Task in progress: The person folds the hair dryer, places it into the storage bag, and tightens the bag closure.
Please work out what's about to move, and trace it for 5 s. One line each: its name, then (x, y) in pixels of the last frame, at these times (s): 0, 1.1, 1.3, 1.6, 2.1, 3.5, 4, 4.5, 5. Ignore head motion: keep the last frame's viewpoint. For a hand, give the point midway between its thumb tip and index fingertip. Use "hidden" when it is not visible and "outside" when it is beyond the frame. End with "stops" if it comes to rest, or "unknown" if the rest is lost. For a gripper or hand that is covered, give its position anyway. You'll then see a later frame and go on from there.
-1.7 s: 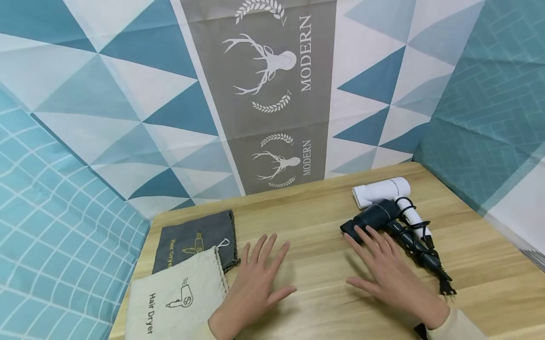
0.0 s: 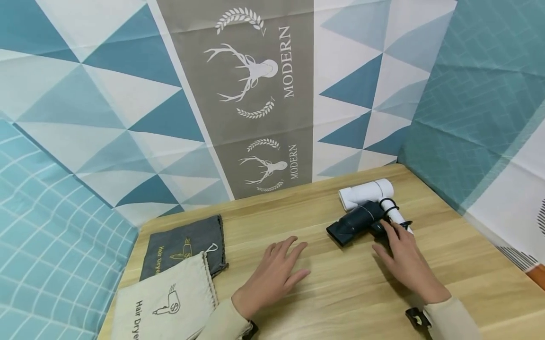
dark teal hair dryer: (365, 218) (366, 220) (364, 222) (364, 222) (361, 226) (361, 228) (359, 227) (349, 227) (344, 229)
left hand: (304, 259) (331, 237) (338, 231) (345, 227) (345, 223) (353, 229) (351, 228) (348, 227) (344, 220)
right hand: (375, 235) (385, 240) (384, 241) (384, 241) (380, 244) (378, 251) (377, 248) (375, 243) (368, 247)

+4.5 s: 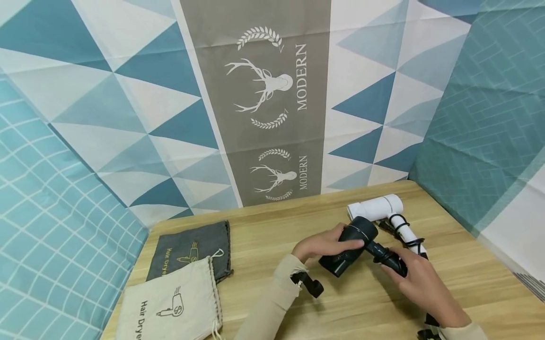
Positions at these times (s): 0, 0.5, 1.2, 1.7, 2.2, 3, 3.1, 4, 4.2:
dark teal hair dryer: (357, 240) (352, 242) (327, 252) (315, 269) (301, 283) (271, 276) (269, 276) (255, 270) (256, 269)
left hand: (355, 240) (352, 232) (326, 228) (317, 246) (302, 259) (269, 248) (268, 249) (248, 245) (253, 249)
right hand: (382, 258) (376, 262) (370, 264) (343, 282) (321, 292) (279, 281) (278, 281) (282, 275) (277, 278)

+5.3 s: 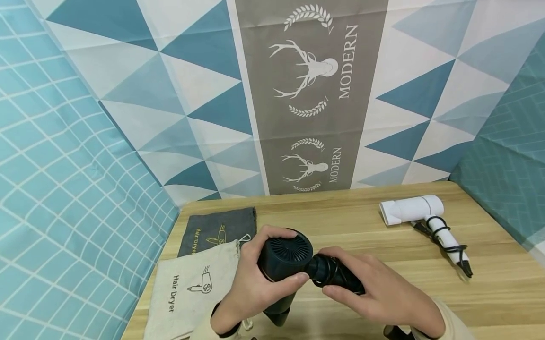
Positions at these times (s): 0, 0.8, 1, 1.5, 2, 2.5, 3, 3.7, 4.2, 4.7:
dark teal hair dryer: (294, 268) (292, 270) (289, 270) (293, 271) (285, 308) (289, 291) (290, 286) (291, 286) (300, 296) (312, 288)
left hand: (295, 255) (292, 254) (285, 251) (278, 246) (276, 285) (275, 266) (279, 267) (278, 268) (279, 271) (289, 259)
right hand: (316, 273) (319, 271) (315, 270) (317, 271) (312, 303) (318, 288) (318, 283) (319, 283) (324, 281) (335, 271)

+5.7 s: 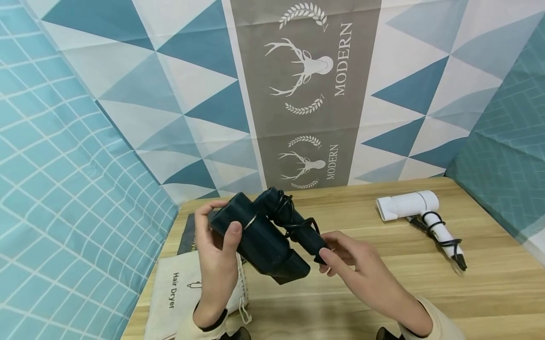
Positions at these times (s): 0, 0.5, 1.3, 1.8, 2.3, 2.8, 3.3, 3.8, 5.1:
dark teal hair dryer: (270, 236) (273, 234) (279, 238) (286, 256) (290, 268) (290, 268) (287, 271) (286, 272) (274, 294)
cream drawstring storage bag: (194, 291) (194, 291) (194, 291) (194, 291) (194, 291) (193, 291) (191, 291) (192, 290) (210, 300)
left hand: (226, 213) (228, 209) (242, 218) (256, 234) (236, 248) (228, 274) (228, 271) (221, 267) (235, 266)
right hand: (314, 248) (314, 251) (312, 250) (315, 275) (316, 284) (314, 285) (311, 286) (310, 288) (303, 309)

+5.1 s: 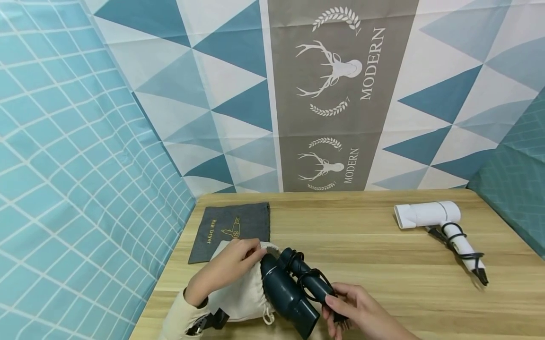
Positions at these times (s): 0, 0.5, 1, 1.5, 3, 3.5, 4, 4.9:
dark teal hair dryer: (293, 290) (286, 299) (286, 300) (286, 294) (303, 294) (312, 283) (307, 278) (314, 283)
cream drawstring storage bag: (237, 288) (238, 289) (240, 282) (247, 284) (270, 277) (287, 269) (288, 270) (288, 265)
left hand: (256, 259) (255, 256) (255, 250) (269, 251) (292, 261) (298, 268) (290, 259) (302, 271)
right hand: (321, 306) (315, 314) (315, 316) (316, 304) (313, 303) (317, 288) (316, 287) (316, 282)

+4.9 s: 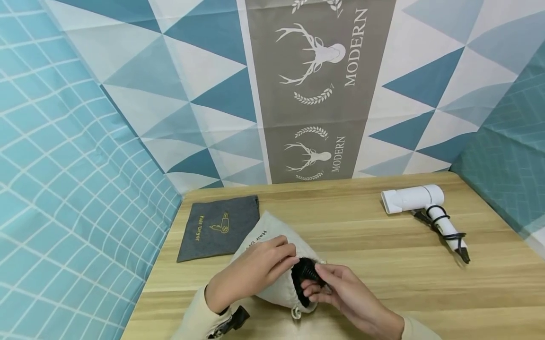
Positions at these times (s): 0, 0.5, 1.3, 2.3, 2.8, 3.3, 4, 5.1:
dark teal hair dryer: (303, 276) (300, 277) (302, 282) (308, 288) (316, 292) (324, 269) (327, 266) (320, 274)
cream drawstring storage bag: (275, 262) (270, 263) (271, 267) (272, 284) (279, 261) (305, 239) (312, 235) (313, 233)
left hand: (290, 266) (288, 263) (292, 267) (294, 274) (309, 286) (317, 262) (320, 256) (301, 267)
right hand: (305, 275) (303, 279) (311, 280) (300, 281) (308, 271) (322, 257) (323, 271) (343, 296)

